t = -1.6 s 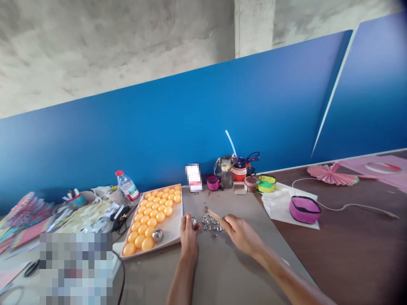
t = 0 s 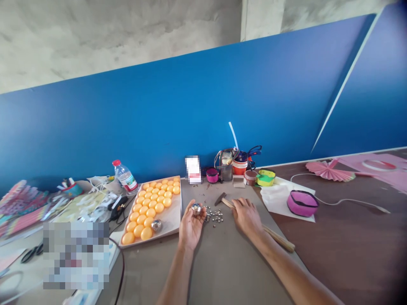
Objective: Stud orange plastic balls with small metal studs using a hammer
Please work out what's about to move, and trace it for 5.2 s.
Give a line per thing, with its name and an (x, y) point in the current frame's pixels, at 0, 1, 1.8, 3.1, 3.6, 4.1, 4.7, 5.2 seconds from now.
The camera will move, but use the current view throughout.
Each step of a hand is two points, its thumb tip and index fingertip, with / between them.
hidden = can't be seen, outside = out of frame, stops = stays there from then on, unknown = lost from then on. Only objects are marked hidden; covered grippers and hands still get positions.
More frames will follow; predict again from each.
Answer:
left hand: (193, 208)/(194, 201) (194, 207)/(196, 203) (196, 206)/(197, 203) (198, 208)/(198, 204) (199, 208)/(198, 204) (201, 211)/(199, 205) (193, 206)/(196, 203) (189, 206)/(196, 203)
right hand: (233, 209)/(231, 203) (224, 214)/(221, 217) (208, 204)/(207, 204) (204, 210)/(204, 212) (205, 210)/(205, 212) (204, 210)/(206, 212) (213, 199)/(209, 205) (209, 204)/(207, 210)

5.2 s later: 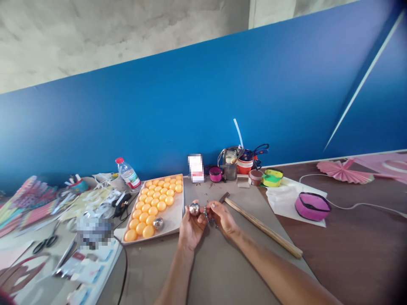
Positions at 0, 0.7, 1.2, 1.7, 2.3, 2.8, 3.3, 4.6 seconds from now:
wooden-handled hammer: (261, 225) (261, 225) (261, 225) (261, 225) (261, 225) (261, 225) (261, 225) (242, 230)
silver studded ball: (195, 208) (203, 214) (198, 227) (199, 224) (201, 221) (198, 220) (196, 217) (198, 211)
left hand: (191, 205)/(197, 203) (196, 207)/(208, 208) (189, 209)/(204, 202) (194, 209)/(207, 203) (200, 208)/(203, 214) (195, 206)/(197, 212) (192, 206)/(196, 212) (187, 205)/(197, 202)
right hand: (212, 204)/(209, 210) (202, 220)/(198, 206) (195, 230)/(194, 208) (201, 218)/(200, 200) (214, 203)/(215, 190) (231, 200)/(234, 191) (236, 208)/(236, 207) (220, 215)/(218, 220)

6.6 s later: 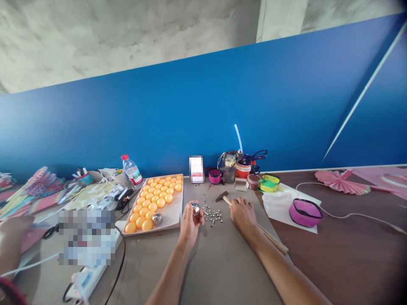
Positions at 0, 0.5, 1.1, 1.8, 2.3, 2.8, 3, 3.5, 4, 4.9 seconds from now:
silver studded ball: (195, 209) (155, 209) (164, 211) (166, 214) (166, 209) (165, 201) (160, 195) (185, 202) (185, 197) (212, 223)
silver studded ball: (157, 219) hidden hidden hidden hidden hidden (163, 208) (179, 212) (184, 208) hidden
small round magenta container: (215, 176) (215, 176) (215, 176) (215, 176) (215, 176) (215, 176) (215, 176) (215, 176) (211, 181) (209, 219)
left hand: (192, 205)/(198, 203) (160, 210)/(159, 199) (162, 216)/(166, 208) (168, 221)/(172, 209) (167, 211)/(169, 204) (169, 202)/(168, 194) (166, 193)/(163, 189) (180, 200)/(186, 198) (186, 193)/(186, 191) (212, 230)/(217, 216)
right hand: (232, 206)/(233, 205) (232, 206)/(233, 205) (233, 206)/(232, 205) (233, 205)/(232, 205) (232, 206)/(232, 204) (232, 205)/(232, 204) (231, 204)/(232, 200) (221, 189)/(221, 181) (218, 186)/(217, 187) (211, 239)/(208, 243)

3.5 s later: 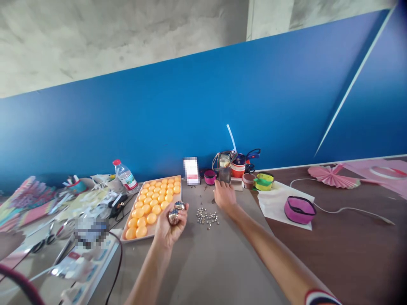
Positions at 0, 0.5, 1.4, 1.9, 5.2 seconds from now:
silver studded ball: (180, 207) (179, 202) (208, 227) (203, 235) hidden
small round magenta container: (210, 177) (206, 183) (205, 223) (204, 261) hidden
left hand: (175, 204)/(181, 202) (179, 198)/(180, 196) (207, 235)/(212, 219) (204, 241)/(208, 229) outside/(203, 288)
right hand: (216, 190)/(216, 182) (213, 188)/(212, 189) (207, 244)/(205, 248) (206, 254)/(205, 263) (212, 244)/(204, 238)

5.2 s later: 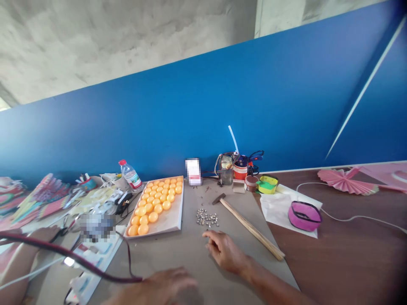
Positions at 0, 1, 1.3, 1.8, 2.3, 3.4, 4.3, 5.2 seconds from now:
orange plastic ball: (167, 205) (169, 205) (169, 205) (199, 210) (195, 208) stops
left hand: outside/(197, 289) (169, 207)/(169, 199) (169, 207)/(169, 201) (203, 209)/(203, 204) (195, 208)/(196, 203) (192, 209)/(194, 201) (194, 212)/(194, 200) (194, 210)/(196, 204)
right hand: (209, 245)/(202, 239) (217, 229)/(210, 220) (219, 226)/(213, 218) (224, 223)/(218, 218) (220, 226)/(218, 227) (211, 204)/(212, 205) (208, 209)/(209, 209) (205, 212)/(207, 212)

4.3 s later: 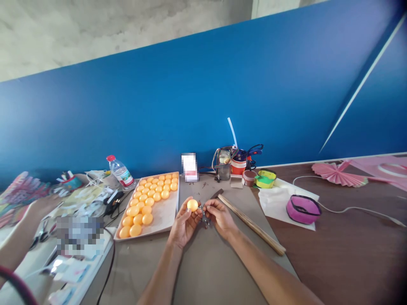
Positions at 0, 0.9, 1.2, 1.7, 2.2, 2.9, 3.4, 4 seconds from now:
left hand: (192, 210)/(191, 198) (192, 208)/(194, 201) (193, 209)/(195, 202) (194, 210)/(195, 202) (196, 210)/(197, 203) (198, 210)/(199, 204) (188, 207)/(192, 202) (190, 207)/(193, 199)

